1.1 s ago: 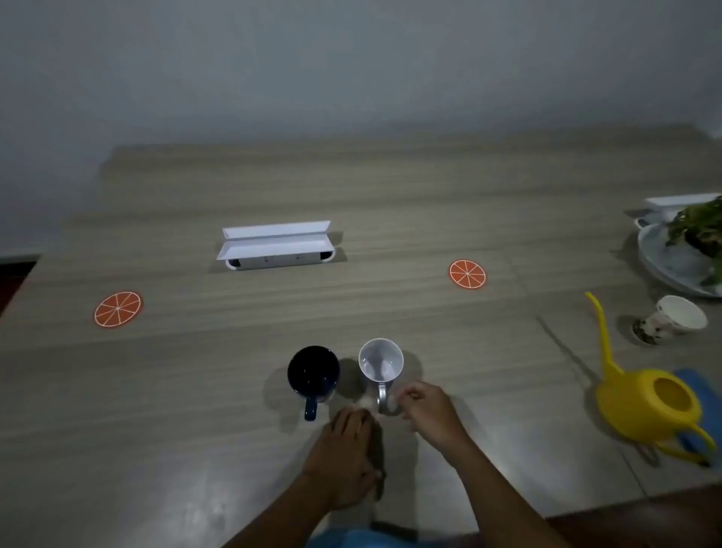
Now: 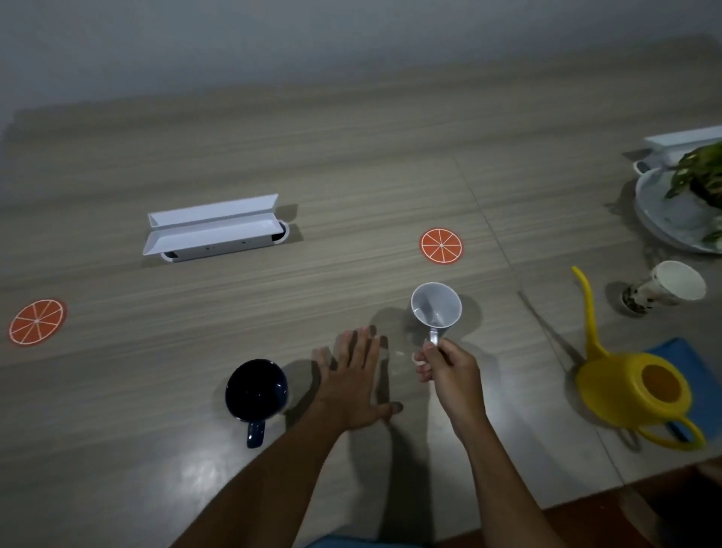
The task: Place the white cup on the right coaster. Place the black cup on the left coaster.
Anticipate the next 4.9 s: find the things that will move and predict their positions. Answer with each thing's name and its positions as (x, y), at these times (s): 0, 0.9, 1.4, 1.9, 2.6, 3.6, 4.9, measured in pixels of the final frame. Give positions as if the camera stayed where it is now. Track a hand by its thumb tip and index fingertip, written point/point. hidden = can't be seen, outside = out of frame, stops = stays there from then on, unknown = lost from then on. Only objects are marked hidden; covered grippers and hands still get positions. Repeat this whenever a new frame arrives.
white cup: (434, 311) (458, 233) (457, 224) (453, 229) stops
black cup: (257, 394) (257, 394) (257, 394) (257, 394) (257, 394) (259, 391) (42, 398)
left hand: (403, 406)/(375, 334) (405, 392)/(381, 309) (405, 392)/(381, 310) (405, 390)/(380, 308) (405, 391)/(378, 321) (252, 450)/(242, 450) (22, 438)/(48, 436)
right hand: (427, 347)/(418, 354) (462, 254)/(453, 261) (460, 241)/(451, 247) (454, 246)/(445, 253) (443, 346)/(440, 340) (299, 457)/(327, 389) (119, 484)/(145, 398)

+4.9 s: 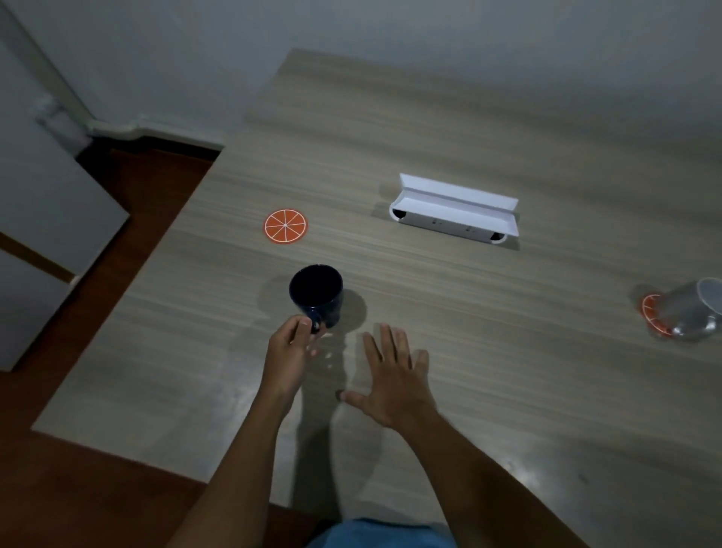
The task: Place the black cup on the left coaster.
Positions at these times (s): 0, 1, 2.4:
black cup: (317, 294) (281, 202) (278, 203)
left hand: (307, 319)/(322, 327) (272, 223)/(285, 226) (267, 223)/(280, 226)
right hand: (340, 391)/(369, 329) (319, 383)/(355, 322) (318, 384)/(354, 322)

